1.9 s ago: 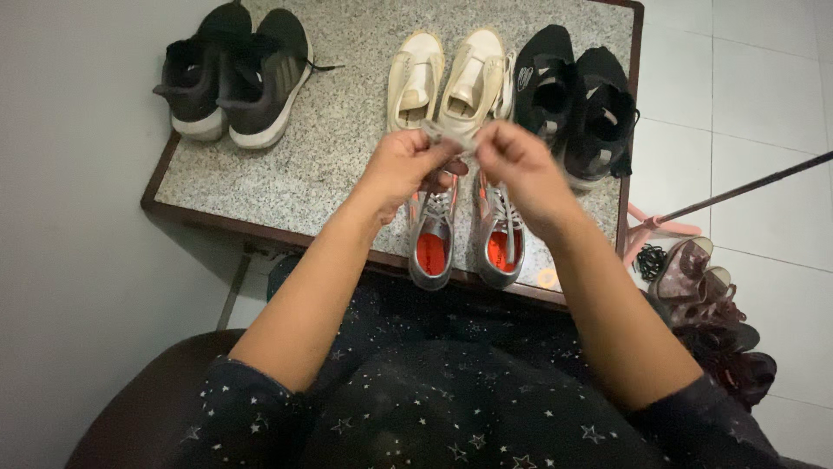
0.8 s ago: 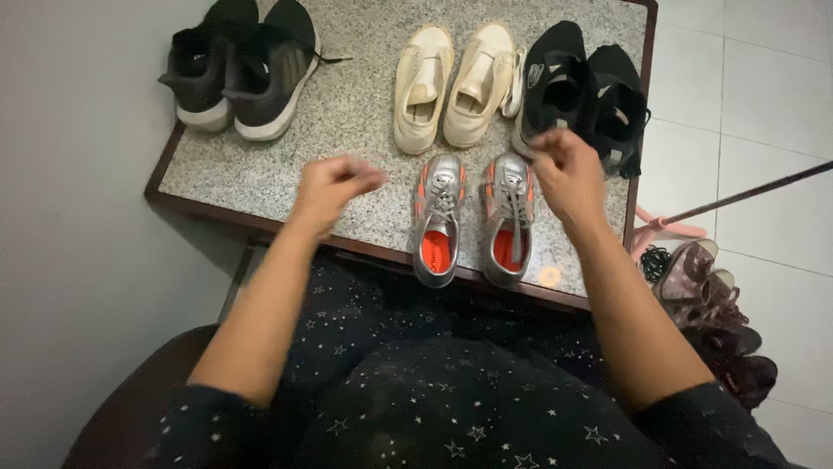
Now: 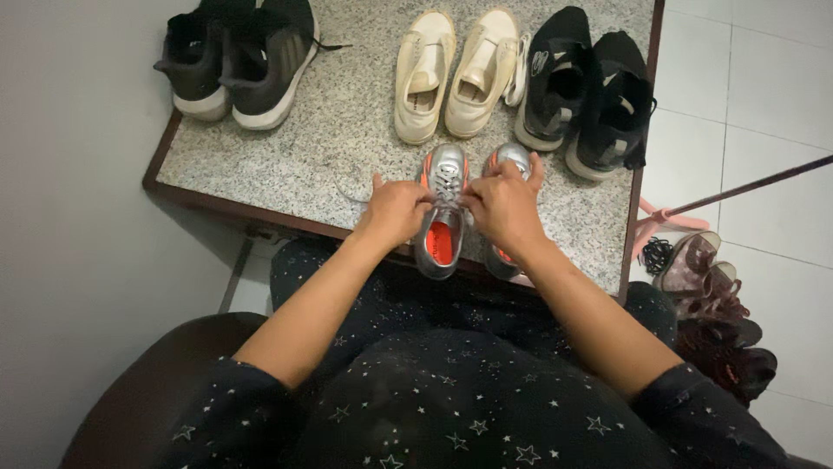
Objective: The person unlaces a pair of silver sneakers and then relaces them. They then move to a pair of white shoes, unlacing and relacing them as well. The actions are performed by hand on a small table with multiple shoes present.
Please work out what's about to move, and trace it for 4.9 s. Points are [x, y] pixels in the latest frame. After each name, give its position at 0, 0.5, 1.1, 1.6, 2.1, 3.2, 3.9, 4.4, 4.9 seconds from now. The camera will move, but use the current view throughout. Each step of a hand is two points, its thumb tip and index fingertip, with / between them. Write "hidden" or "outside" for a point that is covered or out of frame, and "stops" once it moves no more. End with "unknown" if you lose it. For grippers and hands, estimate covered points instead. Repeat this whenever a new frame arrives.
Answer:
silver and orange sneaker: [441, 212] [439, 211] [440, 218] [441, 219] [440, 223] [441, 220] [394, 203] [258, 101] [302, 57]
silver and orange sneaker: [508, 208] [508, 208] [508, 208] [508, 208] [508, 208] [510, 222] [439, 200] [303, 102] [327, 67]
left hand: [428, 206]/[433, 203] [411, 200]/[407, 199] [444, 180]/[449, 179] [443, 186]/[442, 184] [443, 201]/[441, 191] [433, 240]/[415, 193] [376, 229]/[369, 183] [228, 129]/[234, 64] [280, 86]/[286, 40]
right hand: [461, 202]/[465, 197] [481, 203]/[491, 205] [453, 198]/[451, 190] [452, 209]/[450, 201] [457, 188]/[453, 170] [534, 227]/[544, 176] [461, 230]/[466, 180] [350, 134]/[345, 96] [364, 100]/[364, 66]

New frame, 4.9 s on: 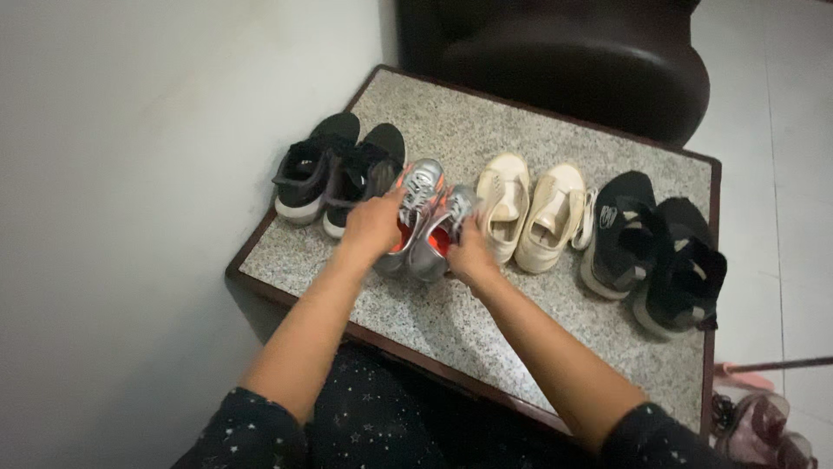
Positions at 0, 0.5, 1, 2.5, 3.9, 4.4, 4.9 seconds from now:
silver and orange sneaker: [413, 211] [418, 207] [417, 210] [436, 232] stops
silver and orange sneaker: [442, 232] [450, 216] [450, 220] [473, 241] stops
white canvas shoe: [501, 206] [501, 206] [501, 206] [509, 339] [514, 352] stops
white canvas shoe: [551, 218] [551, 218] [551, 218] [581, 363] [651, 417] stops
white shoelace: [586, 219] [586, 219] [586, 219] [586, 219] [603, 340] [619, 367] [637, 312]
white shoelace: hidden hidden hidden [621, 258] [629, 348] [630, 357] [605, 399]
left hand: [387, 228]/[399, 193] [398, 214]/[411, 191] [406, 207]/[412, 196] [520, 439]/[556, 427] [623, 348]/[616, 309] [652, 395]/[681, 349] [575, 310]/[577, 316]
right hand: [455, 246]/[458, 218] [447, 236]/[456, 206] [449, 239]/[465, 201] [567, 450]/[569, 426] [638, 411]/[638, 397] [662, 394]/[660, 380] [784, 380]/[800, 375]

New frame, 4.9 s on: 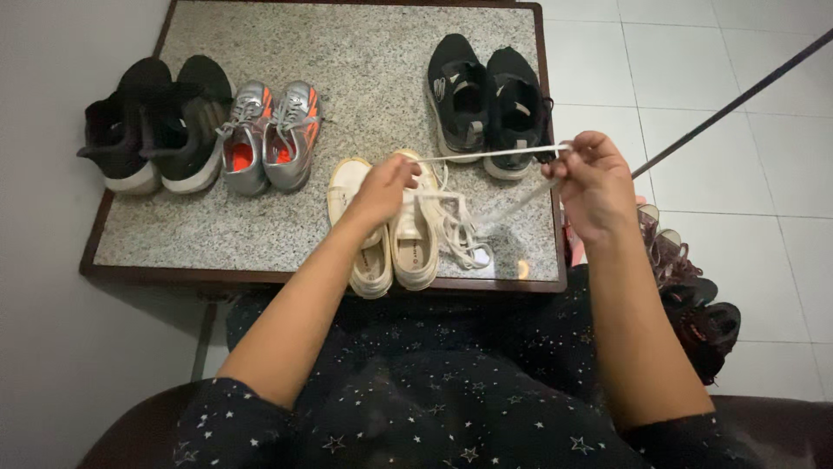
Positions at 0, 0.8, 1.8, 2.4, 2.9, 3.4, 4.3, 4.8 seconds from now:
white canvas shoe: [415, 224] [415, 224] [415, 224] [409, 206] [409, 209] [408, 211] stops
white shoelace: [488, 155] [418, 132] [454, 191] [445, 190] [437, 192] [436, 190] [434, 190] [428, 193]
white shoelace: [458, 234] [464, 196] [486, 199] stops
left hand: [409, 164]/[417, 171] [384, 86]/[406, 69] [431, 157]/[431, 154] [397, 185]/[399, 185] [412, 192]/[410, 192] [406, 187]/[407, 190] [408, 186]/[405, 186] [400, 199]/[399, 184]
right hand: [565, 153]/[572, 143] [456, 236]/[451, 222] [439, 158]/[426, 159] [438, 178]/[437, 171] [429, 185]/[430, 182] [423, 185]/[423, 185] [424, 187]/[424, 183] [414, 188]/[414, 182]

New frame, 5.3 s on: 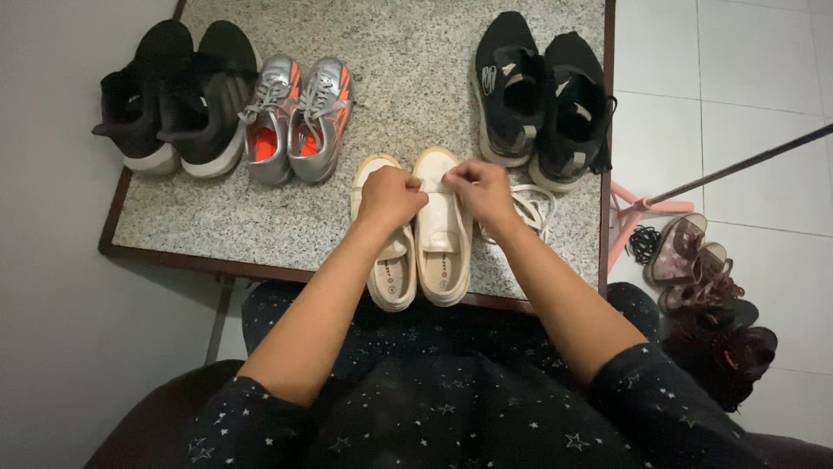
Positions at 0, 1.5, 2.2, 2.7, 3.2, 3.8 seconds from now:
white canvas shoe: [441, 227] [443, 232] [443, 234] [443, 234] [447, 236] [450, 242]
white shoelace: [439, 190] [424, 189] [413, 182] [375, 143] [299, 137] [446, 197]
white shoelace: [532, 212] [532, 212] [532, 212] [532, 212] [532, 212] [523, 229]
left hand: [421, 198]/[416, 189] [419, 198]/[421, 193] [370, 156]/[369, 155] [304, 70]/[303, 81] outside [473, 203]/[469, 197]
right hand: [447, 178]/[447, 179] [434, 196]/[438, 192] [434, 202]/[436, 187] [438, 198]/[447, 194] [466, 184]/[463, 172] [514, 161]/[509, 176]

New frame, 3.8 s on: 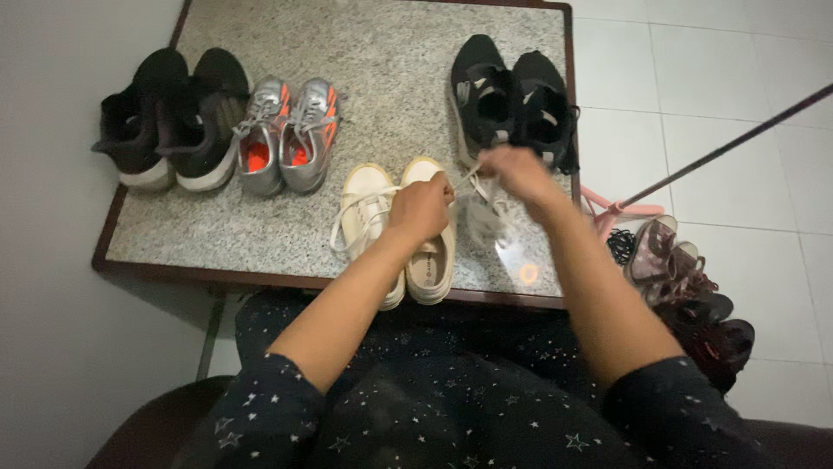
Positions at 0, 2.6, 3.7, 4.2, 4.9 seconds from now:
white canvas shoe: [429, 234] [425, 234] [400, 267] stops
white shoelace: [423, 193] [444, 115] [446, 86] [428, 82] [400, 218]
white shoelace: [495, 215] [470, 220] stops
left hand: [448, 198]/[444, 194] outside outside outside [366, 190]/[358, 188]
right hand: [481, 154]/[479, 169] [423, 201]/[423, 169] [457, 61]/[458, 29] unknown

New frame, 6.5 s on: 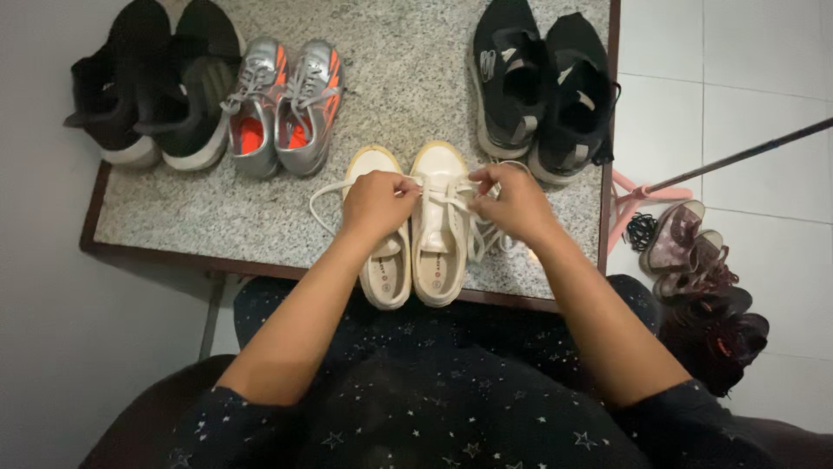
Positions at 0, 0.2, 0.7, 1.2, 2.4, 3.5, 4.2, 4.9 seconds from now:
white canvas shoe: [439, 225] [442, 216] [442, 201] [440, 200] [442, 233] [444, 226] stops
white shoelace: [440, 195] [441, 191] [441, 191] [420, 182] [382, 262] [458, 193] stops
left hand: [418, 192]/[415, 191] [417, 190]/[416, 188] [416, 190]/[412, 189] [409, 173]/[401, 168] [327, 280]/[367, 276] [452, 190]/[450, 170] [444, 182]/[444, 169] [444, 183]/[445, 172]
right hand: [471, 205]/[473, 178] [466, 197]/[468, 181] [469, 187]/[474, 184] [420, 195]/[420, 176] [478, 184]/[476, 176] [472, 201]/[464, 197] stops

